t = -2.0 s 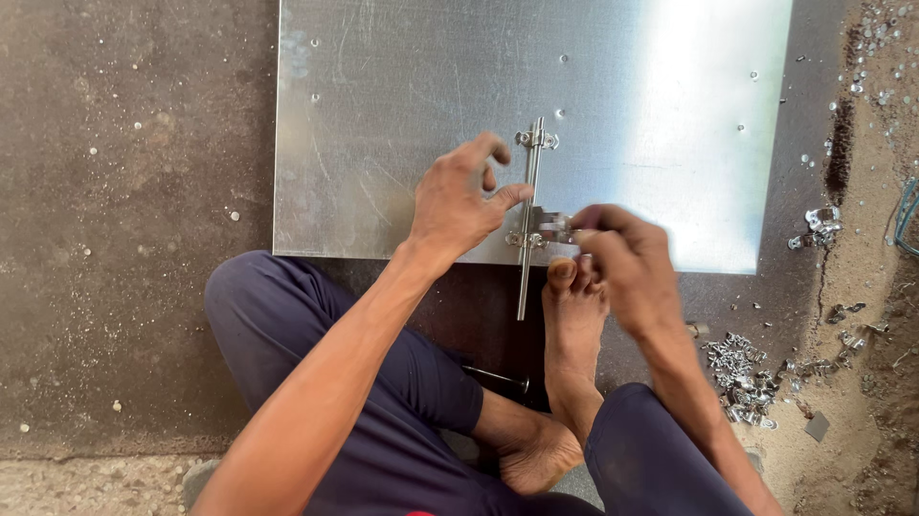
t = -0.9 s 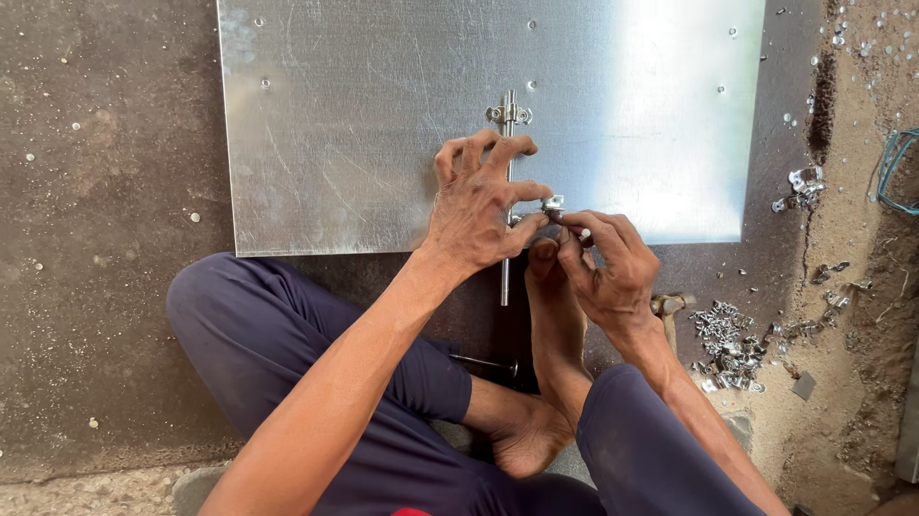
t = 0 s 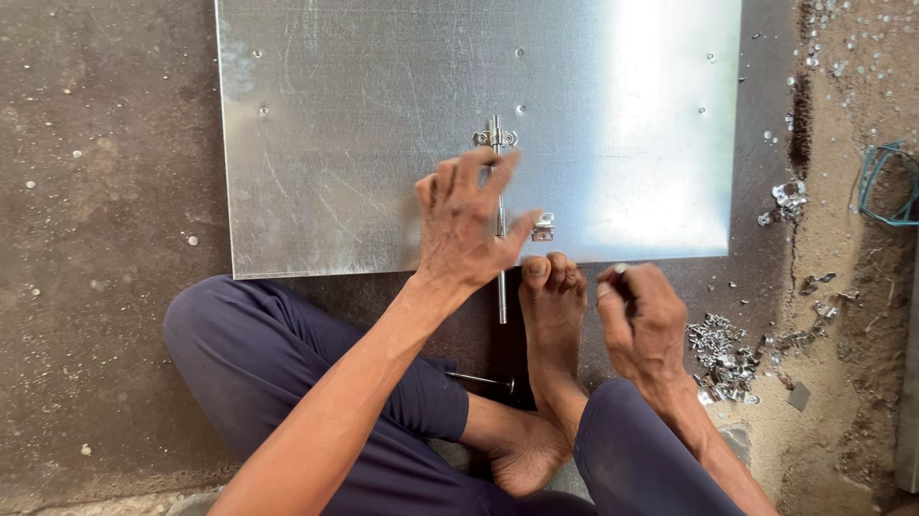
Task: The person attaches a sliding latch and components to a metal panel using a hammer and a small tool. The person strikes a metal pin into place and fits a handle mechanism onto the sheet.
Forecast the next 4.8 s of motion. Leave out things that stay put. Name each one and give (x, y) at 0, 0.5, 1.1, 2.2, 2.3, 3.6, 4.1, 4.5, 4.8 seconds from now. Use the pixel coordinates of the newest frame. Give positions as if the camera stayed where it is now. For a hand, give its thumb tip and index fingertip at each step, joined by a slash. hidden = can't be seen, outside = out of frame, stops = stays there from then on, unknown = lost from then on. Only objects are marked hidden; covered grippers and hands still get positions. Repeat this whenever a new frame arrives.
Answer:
galvanized metal panel: (484, 97) (484, 97) (484, 97) (497, 108) (497, 83) (509, 98) stops
sliding latch bolt with hasp: (500, 219) (429, 263) (450, 307) (415, 292) stops
ball-peen hammer: (663, 347) (663, 347) (663, 347) (663, 347) (663, 347) (659, 342) (644, 332) (673, 344) (724, 354)
flat-headed steel punch: (482, 380) (482, 380) (482, 380) (482, 380) (482, 380) (501, 230) (493, 226) (484, 207) (537, 226)
dark red marker: (619, 272) (589, 261) (677, 283) (641, 271) hidden hidden hidden hidden hidden
small latch keeper: (543, 226) (487, 276) hidden hidden hidden hidden hidden hidden hidden
steel bolt guide bracket: (495, 138) (498, 215) (500, 299) (480, 285) stops
left hand: (535, 215)/(516, 157) (456, 261)/(478, 240) (418, 282)/(426, 281) (399, 243)/(410, 241) (396, 252)/(406, 250) (506, 225)/(508, 207) (500, 221)/(505, 207) (496, 207)/(504, 173) (528, 237)/(539, 211)
right hand: (610, 281)/(610, 280) (573, 251)/(580, 240) (667, 257)/(676, 262) (686, 225)/(677, 236) (668, 237)/(662, 239) (666, 404)/(673, 368) (667, 375)/(670, 336) (674, 387)/(679, 347) (703, 401)/(705, 357)

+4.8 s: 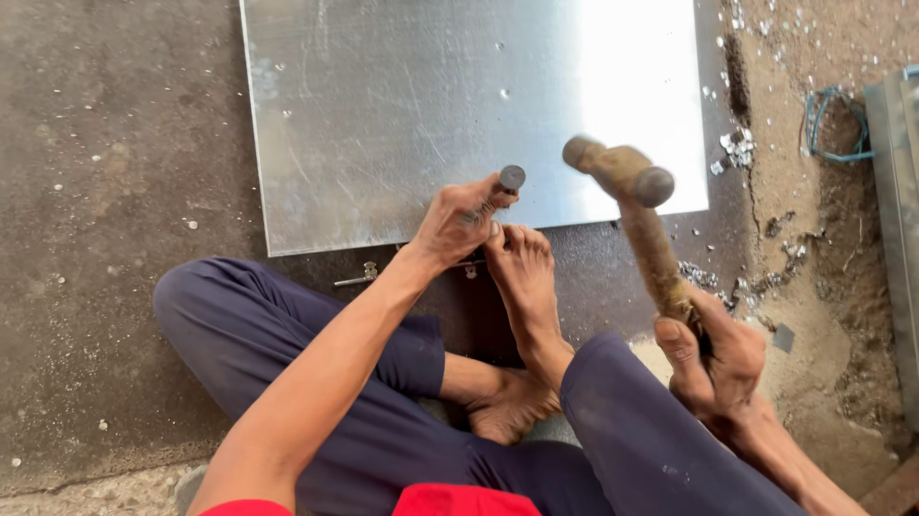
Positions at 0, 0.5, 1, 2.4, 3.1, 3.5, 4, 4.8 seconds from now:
galvanized metal panel: (474, 86) (474, 86) (474, 86) (474, 86) (474, 86) (470, 90) (470, 125) (470, 125)
ball-peen hammer: (649, 244) (684, 272) (613, 236) (669, 229) (613, 232) (754, 101) (538, 211) (711, 132)
flat-headed steel punch: (504, 188) (504, 181) (453, 152) (536, 171) (519, 171) (228, 161) (385, 114) (475, 140)
left hand: (503, 207)/(509, 181) (497, 194)/(506, 175) (477, 159)/(485, 148) (537, 183)/(536, 172) (514, 184)/(518, 169) (240, 170)/(243, 170) (404, 120)/(414, 112) (477, 151)/(474, 139)
right hand: (667, 322)/(668, 287) (638, 319)/(639, 293) (636, 300)/(635, 277) (678, 308)/(674, 292) (637, 293)/(636, 289) (670, 191)/(705, 185) (562, 276)/(572, 243) (635, 248)/(633, 250)

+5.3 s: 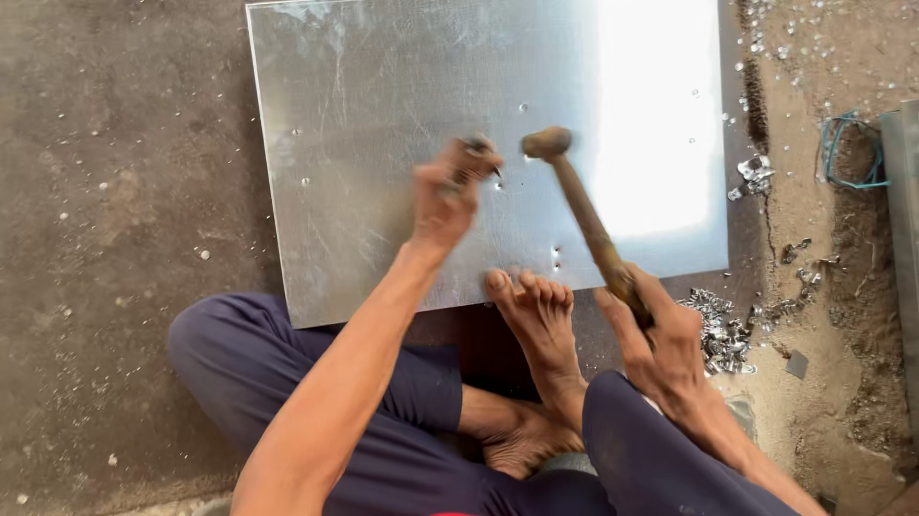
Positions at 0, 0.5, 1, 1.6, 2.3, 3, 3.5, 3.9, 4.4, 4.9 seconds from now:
galvanized metal panel: (491, 149) (491, 149) (491, 149) (503, 173) (506, 114) stops
sliding latch bolt with hasp: hidden hidden hidden hidden (458, 331) (436, 339) stops
ball-peen hammer: (589, 222) (851, 227) (613, 238) (621, 353) (630, 382) stops
flat-headed steel punch: (482, 156) (525, 159) (521, 163) (416, 341) (494, 399) stops
steel bolt guide bracket: (493, 292) (493, 292) (493, 292) (493, 292) (493, 292) (328, 321) (505, 302) (553, 289) (557, 300) (548, 310)
left hand: (483, 159)/(498, 147) (523, 173)/(526, 148) (523, 173)/(533, 155) (448, 343)/(438, 320) (436, 357)/(441, 317) (316, 321)/(326, 289) (504, 321)/(501, 305) (550, 315)/(553, 292) (556, 334)/(555, 307) (536, 332)/(540, 309)
right hand: (612, 294)/(619, 273) (728, 302)/(723, 269) (626, 307)/(631, 288) (658, 364)/(672, 334) (731, 312)/(734, 292) (743, 302)/(746, 302) (712, 316)/(714, 309) (585, 323)/(581, 310) (568, 329)/(563, 321) (586, 324)/(580, 306)

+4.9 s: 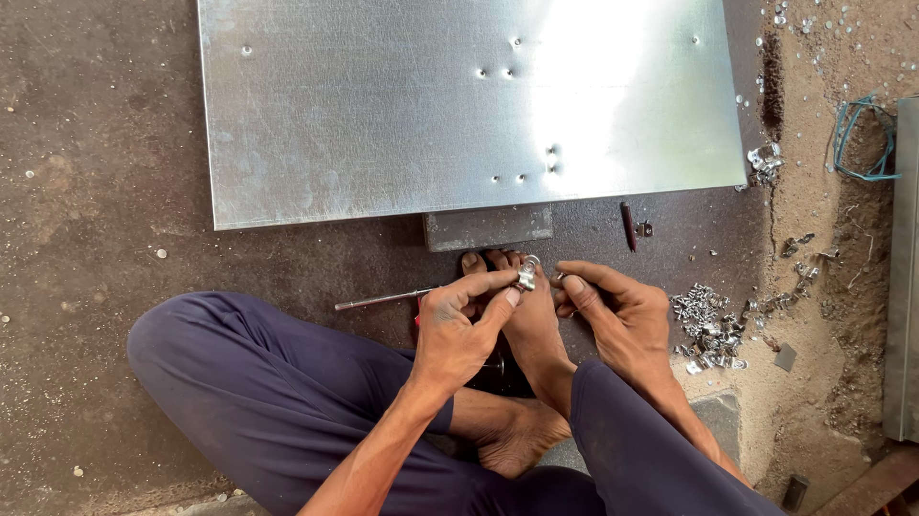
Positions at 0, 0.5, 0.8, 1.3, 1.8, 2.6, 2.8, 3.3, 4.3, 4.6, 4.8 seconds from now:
galvanized metal panel: (471, 60) (471, 60) (471, 60) (471, 60) outside (427, 45) (409, 34) outside (408, 39) (396, 22) (400, 16)
steel bolt guide bracket: (527, 274) (532, 293) (514, 176) (504, 170) (506, 177) hidden hidden hidden hidden hidden hidden
left hand: (515, 296)/(519, 274) (512, 310)/(524, 285) (501, 170)/(499, 166) (487, 168)/(485, 159) (305, 224)/(315, 204) (397, 248)/(432, 227) (456, 202)/(476, 203) (414, 113)/(436, 114) (461, 222)/(455, 215) (455, 206)/(440, 180) (452, 206)/(432, 176)
right hand: (567, 289)/(562, 271) (549, 288)/(549, 269) (530, 170)/(532, 162) (529, 177)/(514, 140) (485, 209)/(501, 177) (536, 193)/(529, 211) (546, 240)/(506, 194) (456, 261)/(505, 191) (568, 183)/(556, 202) (469, 297)/(454, 272) (463, 294)/(449, 268)

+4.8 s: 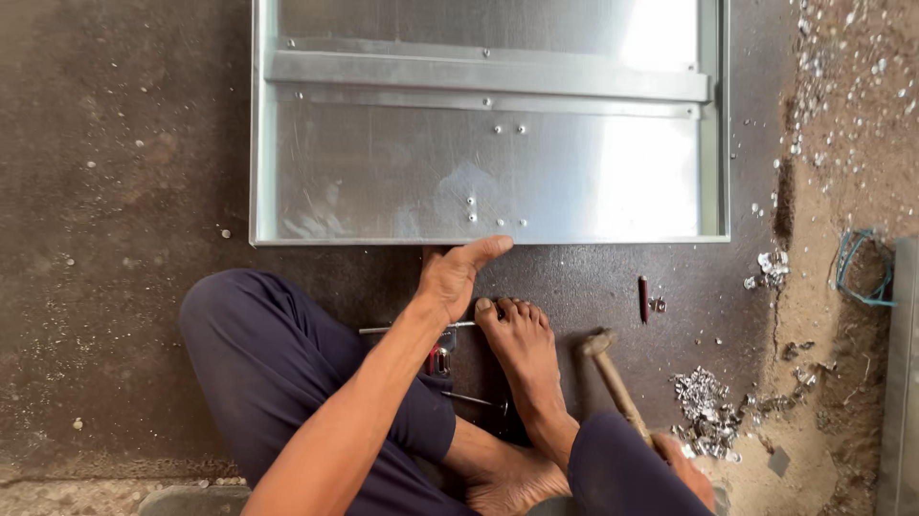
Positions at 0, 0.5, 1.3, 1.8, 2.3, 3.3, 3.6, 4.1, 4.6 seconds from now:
galvanized metal panel: (488, 95) (482, 102) (496, 102) (530, 110) (523, 88) (547, 97) (535, 92) (544, 86) (586, 112)
ball-peen hammer: (622, 397) (597, 275) (802, 366) (699, 145) (648, 166) (824, 410) (608, 347) (591, 282) (602, 367)
left hand: (502, 248)/(487, 222) (504, 246)/(484, 215) (504, 250)/(481, 214) (489, 219)/(489, 227) (536, 217)/(511, 196) (508, 233)/(480, 204) (504, 227)/(479, 207) (508, 219)/(486, 209) (557, 248)/(559, 290)
right hand: (496, 329)/(489, 303) (603, 339)/(593, 344) (702, 380)/(679, 358) (625, 233)/(658, 211) (628, 244)/(637, 262) (652, 335)/(636, 331) (620, 379)/(617, 393) (603, 326)/(602, 339) (657, 403)/(662, 395)

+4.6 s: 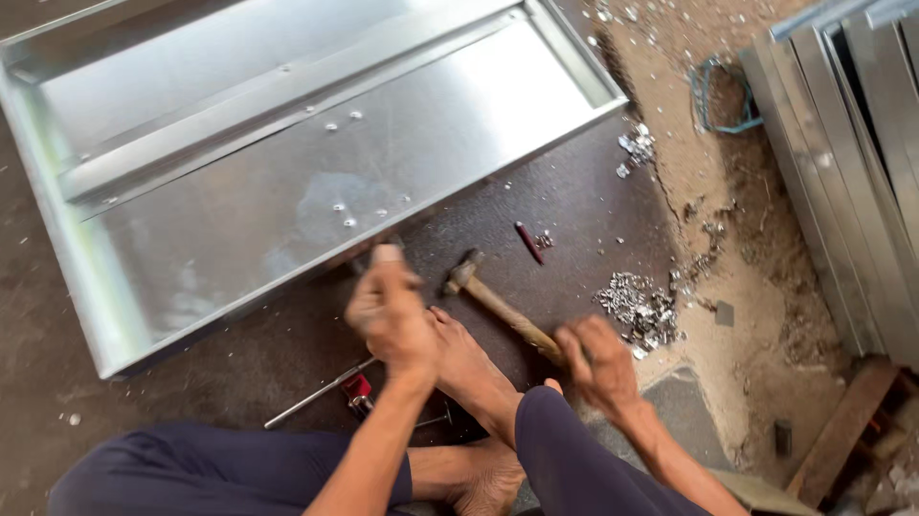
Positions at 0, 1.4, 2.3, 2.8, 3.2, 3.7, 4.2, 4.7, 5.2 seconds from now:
galvanized metal panel: (294, 126) (294, 126) (294, 126) (294, 126) (300, 70) outside outside (311, 144) (317, 98)
steel bolt guide bracket: hidden (522, 276) (472, 287) (452, 294) (374, 233) outside outside hidden hidden
left hand: (389, 245)/(414, 282) (515, 288)/(516, 269) (468, 298)/(461, 257) (400, 267)/(396, 246) (248, 189)/(269, 166) outside outside (311, 296)/(293, 275) (309, 231)/(321, 215)
right hand: (564, 333)/(568, 323) (532, 295)/(539, 280) (495, 292)/(488, 284) (466, 294)/(456, 273) (398, 248)/(398, 224) outside outside (413, 216)/(403, 230) (390, 212)/(373, 219)

